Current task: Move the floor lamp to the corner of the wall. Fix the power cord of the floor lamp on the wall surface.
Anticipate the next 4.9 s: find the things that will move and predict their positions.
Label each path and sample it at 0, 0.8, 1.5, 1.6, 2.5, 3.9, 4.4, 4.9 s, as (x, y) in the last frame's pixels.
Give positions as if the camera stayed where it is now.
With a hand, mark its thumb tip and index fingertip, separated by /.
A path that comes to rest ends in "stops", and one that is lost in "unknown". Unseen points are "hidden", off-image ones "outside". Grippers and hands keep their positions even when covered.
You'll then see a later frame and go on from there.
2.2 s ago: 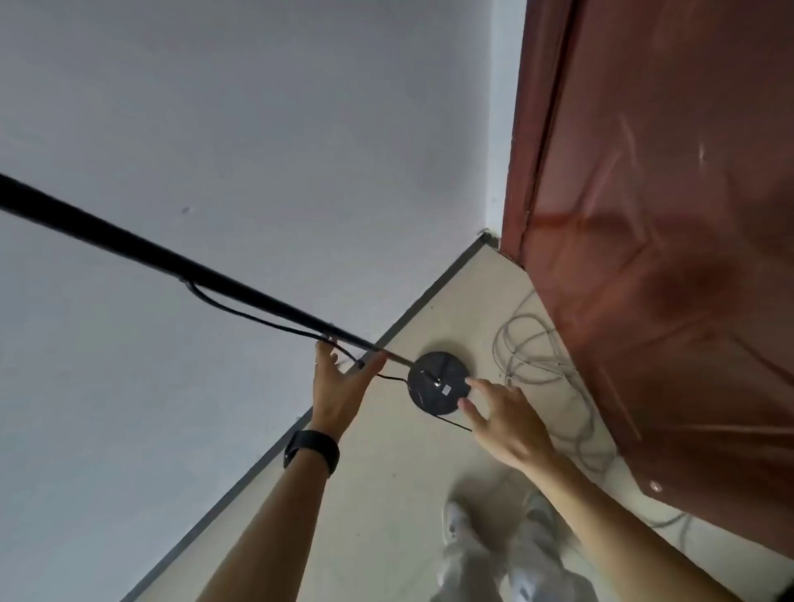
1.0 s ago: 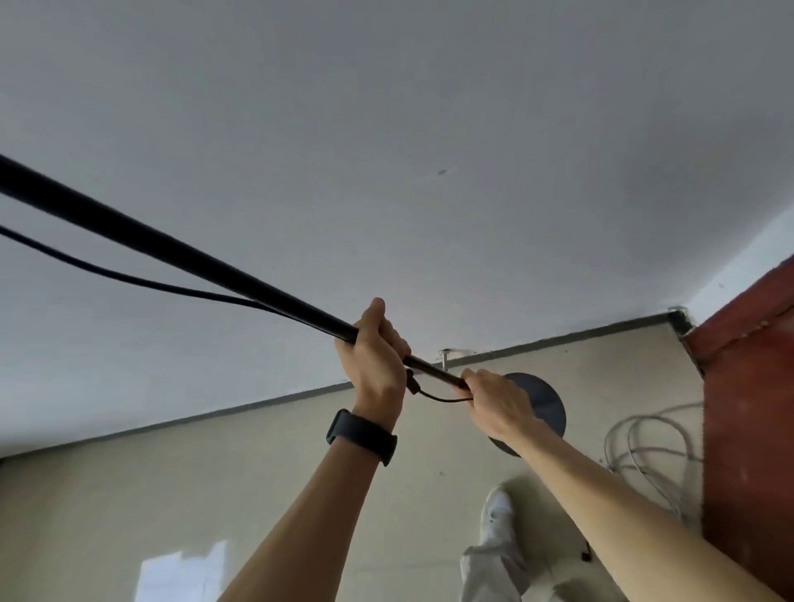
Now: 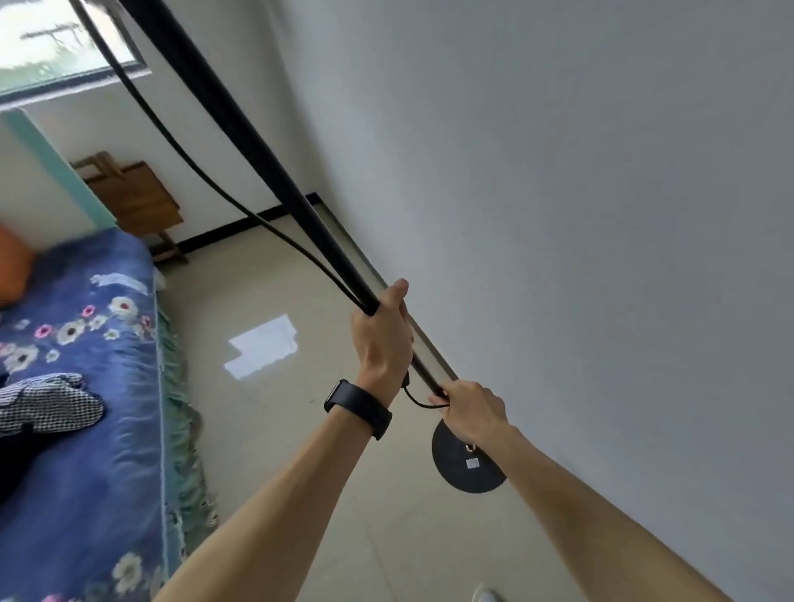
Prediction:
black floor lamp: (347, 276) (198, 174) (188, 102) (189, 97) (226, 85) (271, 116) (278, 146) (278, 146)
black lamp power cord: (424, 406) (257, 240) (229, 146) (228, 138) (244, 108) (275, 147) (297, 172) (306, 154)
left hand: (404, 286)/(390, 318) (214, 155)/(208, 168) (198, 82)/(194, 88) (199, 77)/(195, 82) (230, 68)/(226, 70) (270, 110)/(268, 114) (292, 160)/(291, 164) (303, 151)/(305, 153)
right hand: (432, 391)/(440, 398) (278, 256)/(288, 256) (246, 163)/(254, 169) (244, 154)/(251, 161) (257, 120)/(261, 126) (279, 156)/(283, 158) (297, 175)/(297, 180) (308, 157)/(309, 157)

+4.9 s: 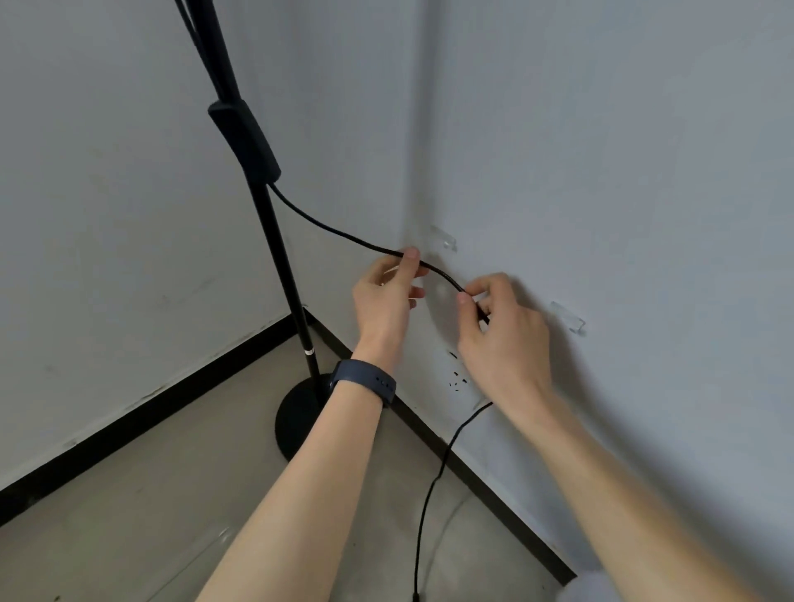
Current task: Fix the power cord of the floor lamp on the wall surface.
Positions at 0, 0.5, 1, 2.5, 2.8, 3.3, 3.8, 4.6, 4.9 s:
black lamp power cord: (439, 272) (448, 237) (456, 264) (572, 333) (570, 344) (569, 359) (576, 363) (539, 420) (520, 435)
left hand: (412, 249)/(417, 260) (423, 226)/(418, 236) (418, 225)/(423, 232) (533, 297)/(526, 301) (551, 327)/(544, 359) (562, 384)/(560, 390) (496, 410)/(491, 413) (436, 471)/(442, 481) (446, 445)/(447, 452)
right hand: (465, 295)/(467, 295) (473, 236)/(479, 237) (464, 319)/(462, 300) (573, 429)/(554, 446) (569, 426)/(558, 455) (566, 452)/(556, 461) (533, 428)/(515, 443) (518, 414)/(501, 422) (473, 436)/(470, 439)

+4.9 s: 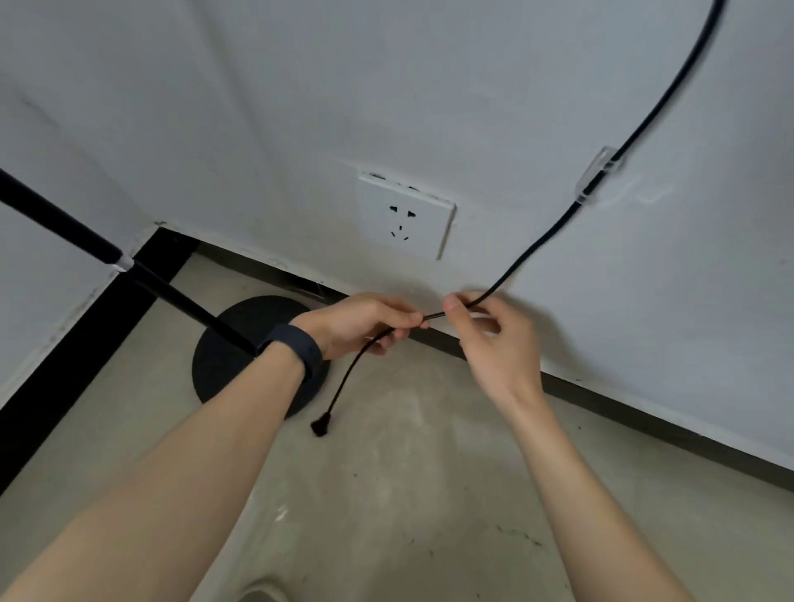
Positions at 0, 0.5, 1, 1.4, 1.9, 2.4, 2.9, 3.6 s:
black lamp power cord: (515, 267) (530, 276) (535, 286) (540, 289) (540, 309) (559, 313) (585, 326) (598, 315)
left hand: (419, 323)/(423, 332) (368, 340)/(363, 351) (374, 308)/(372, 319) (379, 310)/(377, 321) (367, 299)/(357, 302) (349, 287)/(344, 276) (389, 283)/(379, 279) (389, 289)/(374, 276)
right hand: (451, 295)/(448, 300) (478, 296)/(463, 310) (446, 299)/(445, 303) (446, 292)/(444, 304) (495, 323)/(495, 337) (513, 328)/(513, 342) (561, 345)/(566, 356) (576, 342)/(577, 361)

